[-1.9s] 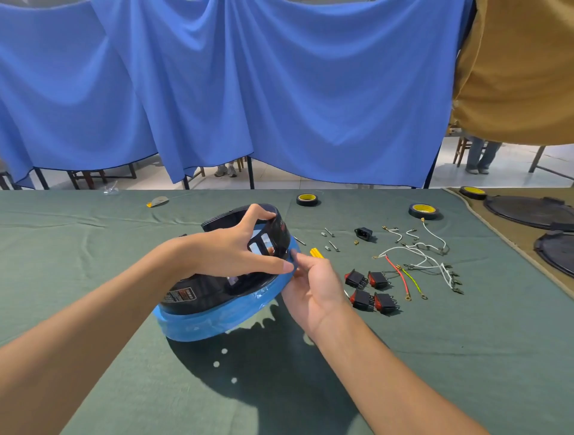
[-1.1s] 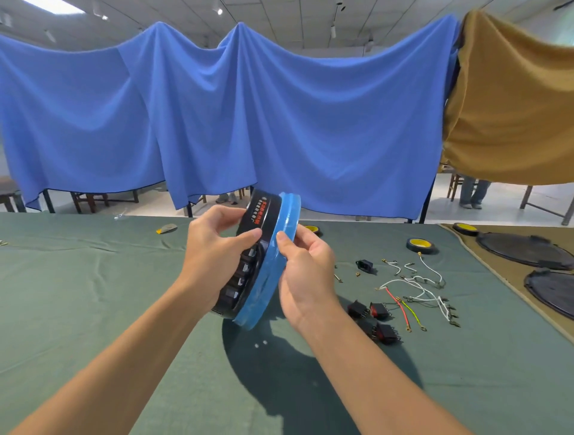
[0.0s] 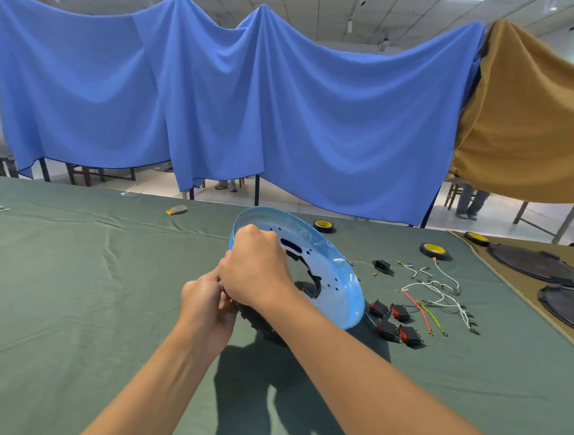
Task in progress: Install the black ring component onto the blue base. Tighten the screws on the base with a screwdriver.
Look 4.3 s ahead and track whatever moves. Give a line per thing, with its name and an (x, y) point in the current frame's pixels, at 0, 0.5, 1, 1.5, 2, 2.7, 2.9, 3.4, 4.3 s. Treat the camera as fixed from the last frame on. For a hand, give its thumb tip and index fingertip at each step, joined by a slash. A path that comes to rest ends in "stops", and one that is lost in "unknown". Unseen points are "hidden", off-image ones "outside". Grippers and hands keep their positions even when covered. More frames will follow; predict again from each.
black plastic ring housing: (274, 309) (277, 327) (254, 326) (252, 327) (283, 329) (285, 330) (285, 331) (283, 324) (281, 328)
round blue base with holes: (298, 269) (287, 287) (264, 282) (264, 283) (292, 285) (300, 286) (295, 283) (284, 279) (289, 285)
left hand: (236, 277)/(235, 282) (236, 278)/(247, 296) (214, 269)/(221, 291) (213, 267)/(223, 288) (238, 273)/(246, 300) (233, 264)/(250, 307) (232, 264)/(248, 303) (238, 275)/(245, 306) (229, 261)/(245, 311)
right hand: (227, 253)/(240, 255) (237, 289)/(242, 304) (354, 273)/(347, 276) (333, 276)/(338, 279) (341, 228)/(336, 224) (262, 263)/(242, 281) (225, 284)/(248, 297) (234, 265)/(255, 281) (259, 253)/(240, 257)

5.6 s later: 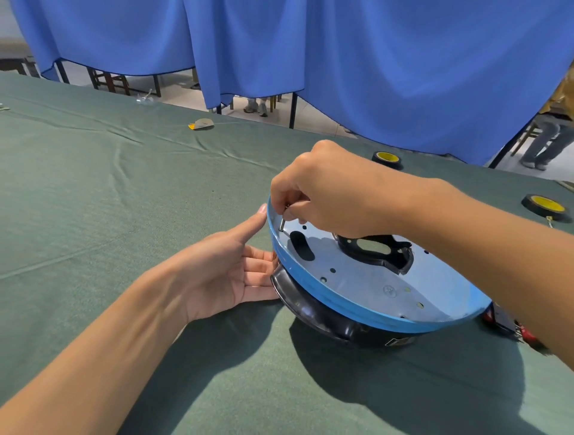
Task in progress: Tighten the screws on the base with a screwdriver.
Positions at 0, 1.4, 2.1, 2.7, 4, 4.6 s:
small metal screw: (283, 223) hidden (254, 227) (275, 234) (287, 232) hidden
left hand: (279, 209)/(292, 264) (286, 191)/(290, 259) (265, 190)/(287, 259) (275, 197)/(287, 266) (279, 200)/(291, 264) (277, 201)/(292, 264)
right hand: (284, 205)/(275, 214) (290, 214)/(277, 222) (275, 222)/(278, 229) (276, 224)/(272, 228) (279, 228)/(276, 228) (274, 219)/(287, 224)

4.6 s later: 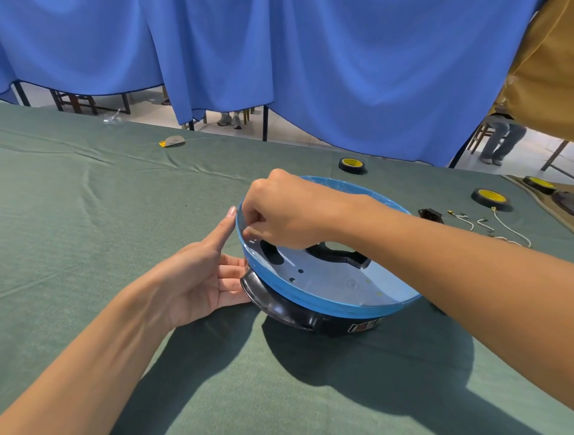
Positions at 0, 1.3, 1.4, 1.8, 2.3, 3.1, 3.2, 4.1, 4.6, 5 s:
black plastic ring housing: (318, 303) (319, 297) (317, 296) (295, 292) (264, 295) (344, 316) (352, 317) (353, 322) (355, 322) (350, 318)
round blue base with holes: (334, 247) (335, 244) (331, 244) (309, 240) (275, 239) (358, 257) (364, 259) (375, 263) stops
yellow-handled screwdriver: hidden hidden hidden hidden (396, 250) (383, 190) (361, 192) (316, 185) (314, 189) (311, 190)
small metal screw: hidden (256, 251) (256, 251) (256, 251) (256, 251) (256, 251) (256, 251) (256, 251) (291, 243) (288, 245)
left hand: (244, 211)/(265, 268) (258, 223)/(259, 263) (256, 225)/(257, 262) (239, 235)/(242, 258) (201, 238)/(208, 269) (286, 231)/(279, 269) (293, 229)/(285, 267) (283, 217)/(281, 272) stops
right hand: (243, 228)/(255, 232) (393, 183)/(392, 201) (434, 200)/(429, 213) (405, 264)/(407, 264) (391, 241)/(398, 236) (384, 169)/(365, 161) (363, 172)/(339, 178) (314, 174)/(327, 128) (311, 180)/(320, 139) (317, 177)/(311, 134)

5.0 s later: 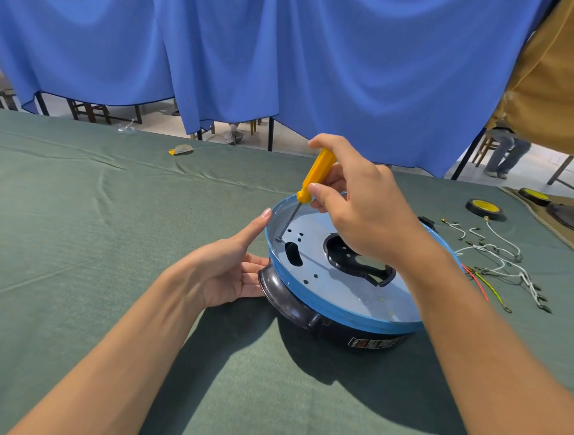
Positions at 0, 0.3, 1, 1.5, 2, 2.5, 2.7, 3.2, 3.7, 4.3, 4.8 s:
yellow-handled screwdriver: (304, 194) (294, 192) (290, 187) (297, 188) (293, 188) stops
right hand: (309, 181)/(304, 144) (303, 145)/(292, 148) (276, 131)/(306, 134) (280, 167)/(301, 165) (281, 168)/(298, 171) (261, 158)/(291, 151) (276, 163)/(286, 150) (260, 163)/(286, 155) (274, 176)/(280, 155) (271, 163)/(287, 161) (290, 168)/(313, 187)

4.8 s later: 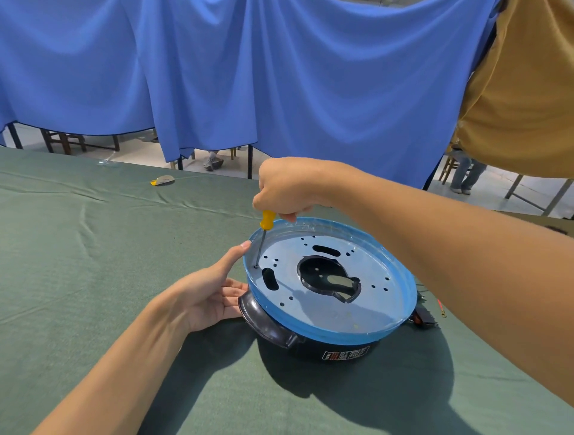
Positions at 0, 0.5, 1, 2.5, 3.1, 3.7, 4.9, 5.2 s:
black plastic ring housing: (314, 329) (313, 330) (314, 330) (313, 330) (313, 330) (319, 337) (318, 354) (318, 354)
round blue base with holes: (330, 280) (329, 279) (330, 280) (330, 280) (330, 280) (333, 284) (331, 295) (331, 295)
yellow-handled screwdriver: (267, 222) (271, 224) (266, 221) (276, 226) (274, 224) (263, 224) (263, 243) (260, 248)
small metal screw: (256, 266) (255, 268) (256, 267) (254, 267) (254, 267) (256, 275) (252, 293) (252, 292)
left hand: (257, 248)/(255, 290) (257, 249)/(257, 289) (257, 249)/(256, 290) (256, 248)/(256, 290) (256, 248)/(255, 289) (257, 259)/(250, 300) (249, 268)/(266, 267) (276, 276)/(268, 266)
right hand: (263, 201)/(284, 217) (258, 210)/(283, 222) (251, 203)/(278, 213) (275, 204)/(292, 225) (270, 207)/(286, 224) (251, 216)/(249, 209) (244, 238)/(245, 232) (244, 229)/(252, 227)

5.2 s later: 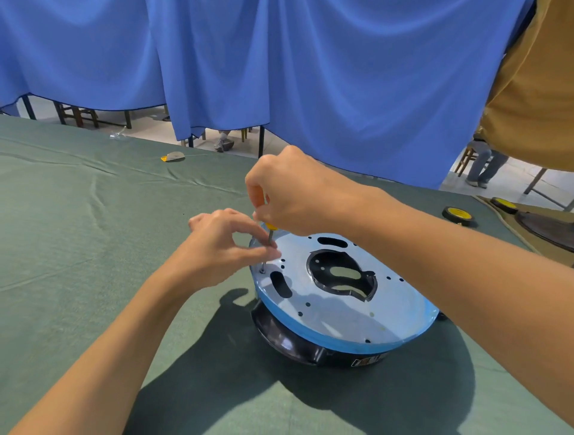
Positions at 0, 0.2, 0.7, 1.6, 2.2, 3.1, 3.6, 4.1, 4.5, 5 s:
left hand: (287, 256)/(279, 245) (275, 252)/(274, 243) (271, 253)/(280, 245) (278, 246)/(283, 254) (274, 239)/(281, 243) (274, 249)/(279, 251) (274, 252)/(281, 255) (273, 249)/(281, 256) (274, 247)/(281, 252) (276, 248)/(282, 258)
right hand: (256, 206)/(265, 203) (264, 197)/(265, 191) (261, 223)/(275, 224) (262, 224)/(266, 220) (249, 206)/(279, 214) (246, 195)/(276, 194) (246, 198)/(279, 198) (248, 212)/(272, 207) (249, 193)/(278, 183) (243, 200)/(278, 196)

